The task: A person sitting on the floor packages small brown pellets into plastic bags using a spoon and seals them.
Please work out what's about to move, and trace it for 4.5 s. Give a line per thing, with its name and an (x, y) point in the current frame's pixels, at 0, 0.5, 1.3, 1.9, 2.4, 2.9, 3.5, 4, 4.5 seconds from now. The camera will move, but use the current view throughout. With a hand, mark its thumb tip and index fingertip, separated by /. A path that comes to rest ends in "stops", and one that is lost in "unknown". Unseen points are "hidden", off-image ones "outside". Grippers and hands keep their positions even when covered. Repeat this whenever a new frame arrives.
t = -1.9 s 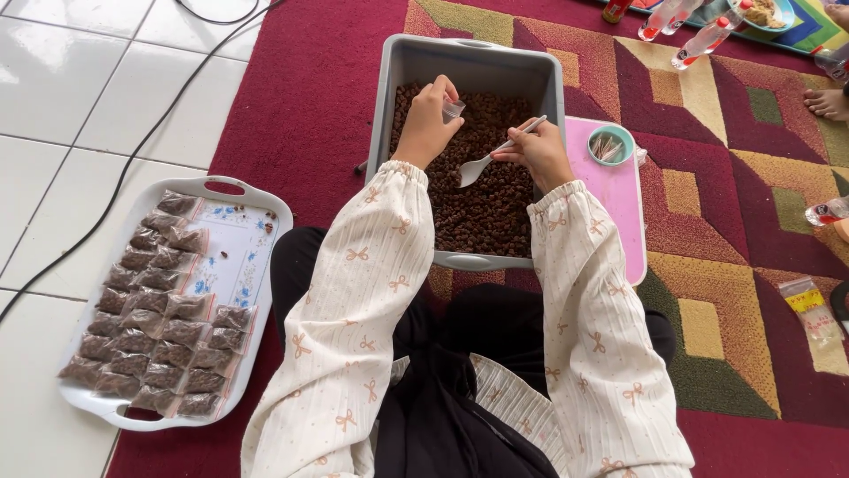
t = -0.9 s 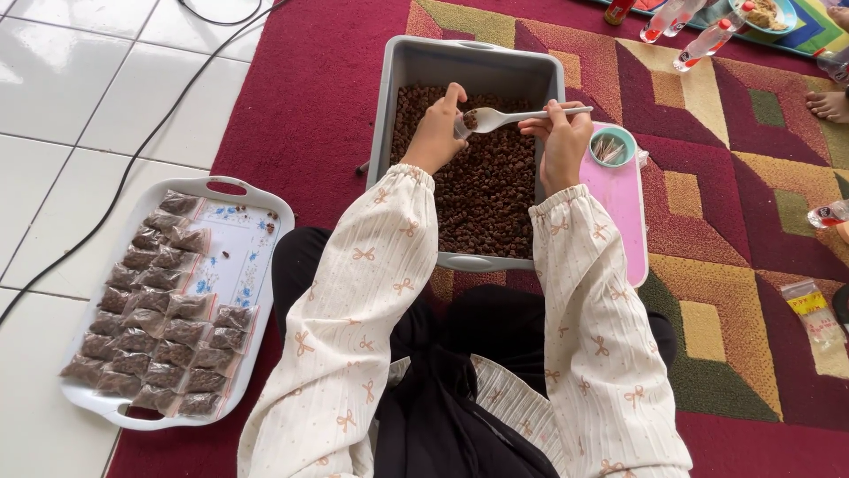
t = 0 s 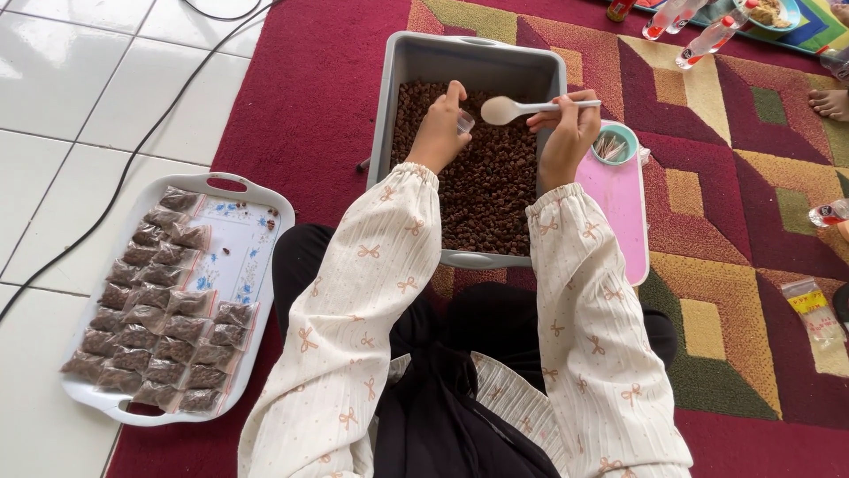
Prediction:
white plastic spoon: (533, 108) (504, 142) (527, 108) (530, 106) (504, 138) (498, 146) (526, 113) (527, 115) (535, 107)
right hand: (567, 96)/(564, 100) (528, 125)/(526, 126) (569, 98)/(565, 101) (562, 94)/(558, 97) (528, 122)/(528, 124) (519, 129)/(519, 130) (563, 105)/(561, 107) (569, 101)/(564, 104) (568, 96)/(563, 98)

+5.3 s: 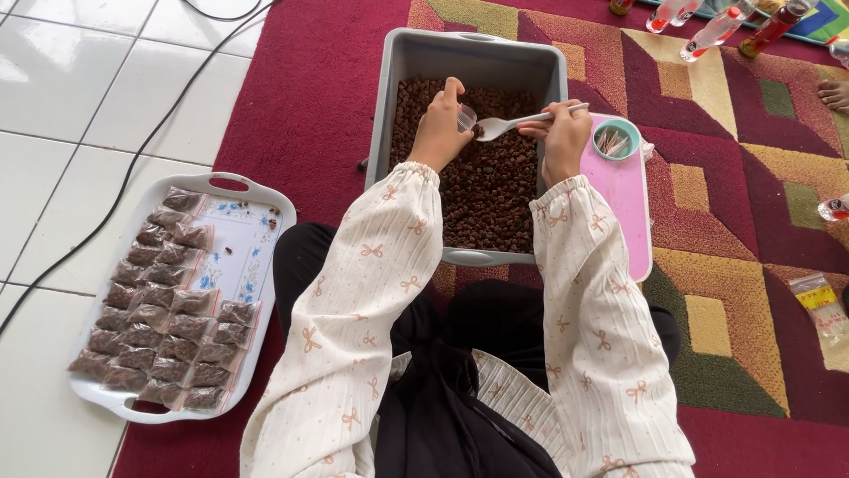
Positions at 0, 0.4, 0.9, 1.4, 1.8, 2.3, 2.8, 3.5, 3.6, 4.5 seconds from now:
white plastic spoon: (523, 121) (529, 105) (531, 113) (516, 132) (532, 106) (527, 107) (544, 102) (519, 126) (524, 118) (532, 117)
left hand: (467, 135)/(462, 93) (465, 138)/(466, 94) (466, 138)/(466, 93) (463, 135)/(463, 93) (467, 140)/(467, 95) (470, 142)/(469, 96) (470, 143)/(472, 97) (467, 139)/(465, 95) (467, 141)/(465, 96) (462, 138)/(459, 119)
right hand: (556, 107)/(552, 109) (570, 94)/(565, 96) (559, 97)/(555, 99) (544, 113)/(543, 115) (572, 96)/(568, 97) (565, 97)/(562, 97) (583, 93)/(579, 95) (549, 112)/(548, 113) (558, 106)/(558, 106) (560, 99)/(555, 99)

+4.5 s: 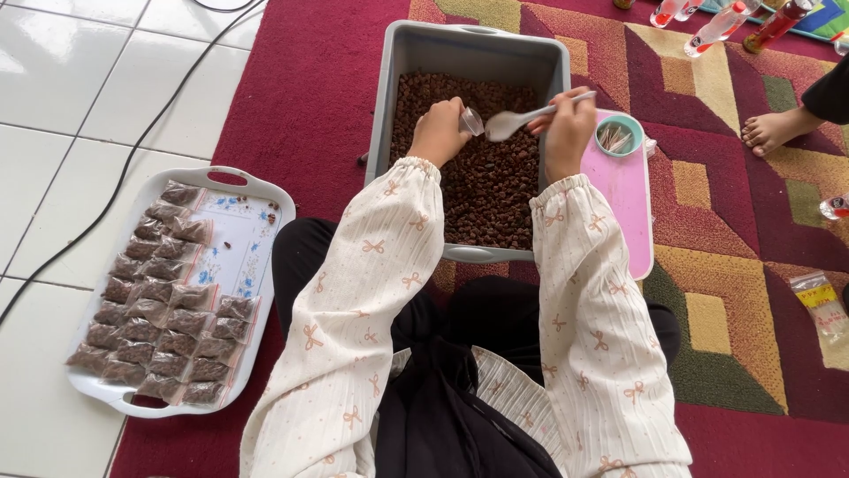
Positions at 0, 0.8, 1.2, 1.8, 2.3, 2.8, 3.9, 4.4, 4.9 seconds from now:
white plastic spoon: (535, 114) (527, 121) (532, 104) (537, 104) (507, 142) (534, 107) (527, 110) stops
left hand: (464, 136)/(461, 117) (473, 128)/(463, 113) (475, 132)/(465, 110) (474, 130)/(461, 108) (472, 129)/(461, 107) (469, 131)/(461, 98) (475, 140)/(472, 97) stops
right hand: (564, 97)/(558, 97) (557, 104)/(554, 109) (572, 93)/(569, 94) (568, 93)/(567, 93) (531, 122)/(528, 124) (566, 99)/(566, 99) (561, 94)/(560, 97) stops

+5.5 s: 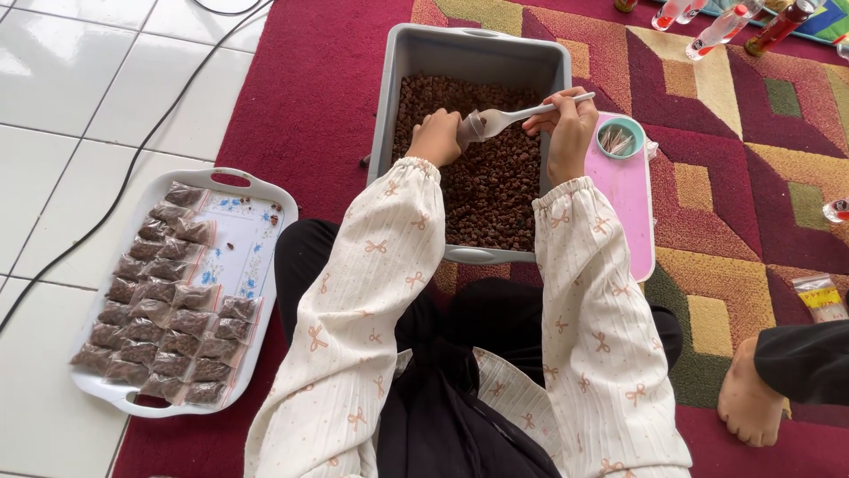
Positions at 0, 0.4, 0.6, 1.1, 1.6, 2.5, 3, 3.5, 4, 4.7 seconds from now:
white plastic spoon: (524, 113) (548, 103) (519, 121) (502, 138) (536, 97) (535, 97) (505, 138) (510, 132) (533, 103) (542, 100)
small clear zip bag: (470, 129) (470, 122) (460, 98) (460, 97) (461, 105) (474, 112) (458, 90) (455, 93) (465, 116) (474, 123)
left hand: (459, 143)/(458, 134) (455, 144)/(454, 133) (451, 124)/(450, 109) (457, 121)/(448, 109) (472, 117)/(451, 99) (471, 130)/(470, 118) (454, 113)/(453, 97) (473, 103)/(453, 100) (477, 131)/(457, 110) (463, 142)/(464, 128)
right hand: (559, 98)/(555, 99) (584, 96)/(581, 95) (544, 103)/(540, 103) (528, 122)/(525, 123) (574, 93)/(572, 93) (573, 91)/(569, 90) (527, 121)/(523, 121) (537, 117)/(533, 119) (571, 95)/(566, 99) (581, 96)/(578, 94)

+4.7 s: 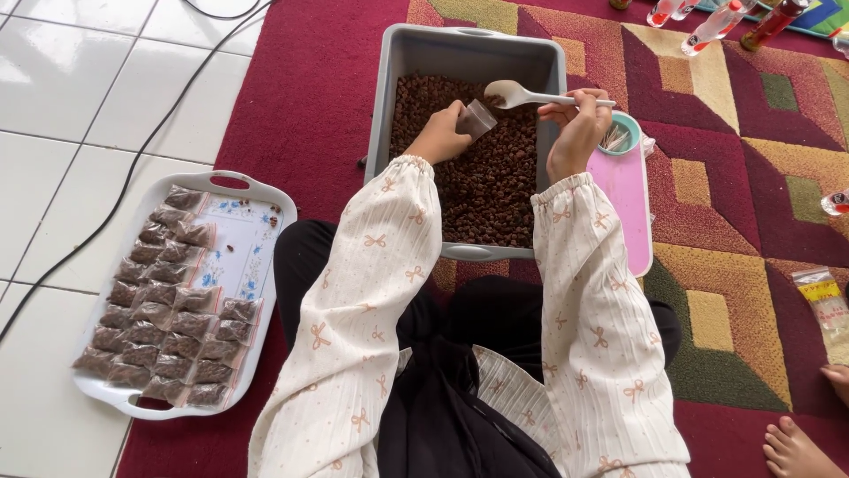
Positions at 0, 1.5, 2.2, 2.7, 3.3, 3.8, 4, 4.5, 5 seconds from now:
white plastic spoon: (541, 98) (504, 140) (531, 96) (512, 115) (505, 131) (537, 93) (525, 99) (505, 132) (507, 125)
small clear zip bag: (474, 121) (464, 99) (462, 107) (458, 95) (460, 95) (465, 108) (467, 112) (468, 103) (465, 96)
left hand: (462, 140)/(463, 126) (478, 116)/(463, 100) (469, 127)/(461, 109) (456, 110)/(452, 100) (456, 108)/(455, 100) (473, 128)/(464, 101) (479, 134)/(468, 110) (462, 119)/(464, 108) (480, 108)/(465, 94)
right hand: (581, 94)/(577, 92) (533, 119)/(528, 121) (568, 91)/(566, 91) (539, 100)/(537, 100) (536, 116)/(533, 115) (577, 89)/(574, 89) (560, 89)/(559, 89) (528, 113)/(525, 112) (541, 108)/(537, 112)

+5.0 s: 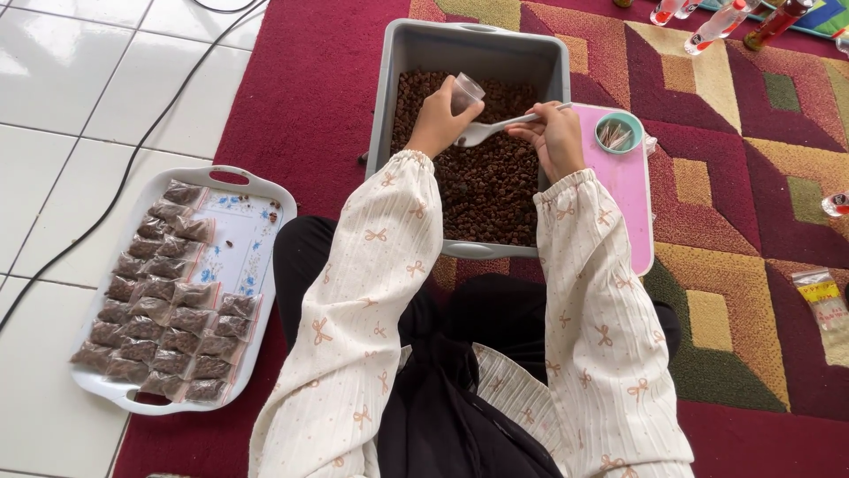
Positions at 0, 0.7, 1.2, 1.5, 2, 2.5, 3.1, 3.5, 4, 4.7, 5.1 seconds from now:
white plastic spoon: (507, 123) (532, 92) (504, 127) (501, 137) (537, 88) (530, 97) (499, 117) (496, 151) stops
small clear zip bag: (464, 94) (471, 104) (466, 95) (465, 95) (467, 110) (473, 108) (481, 98) (495, 107) (496, 121) (493, 117) (506, 130)
left hand: (479, 106)/(465, 92) (479, 126)/(468, 104) (473, 112)/(460, 95) (472, 112)/(459, 98) (468, 128)/(461, 110) (468, 125)/(469, 113) (491, 123)/(484, 94) (496, 99)/(492, 94) (504, 107)/(505, 96) (499, 103)/(497, 98) (513, 119)/(513, 110)
right hand: (541, 106)/(537, 110) (568, 84)/(564, 84) (526, 109)/(524, 109) (525, 117)/(522, 118) (577, 85)/(576, 86) (566, 90)/(563, 89) (511, 104)/(510, 101) (515, 96)/(517, 99) (508, 105)/(511, 98) (503, 105)/(504, 102) (517, 117)/(520, 115)

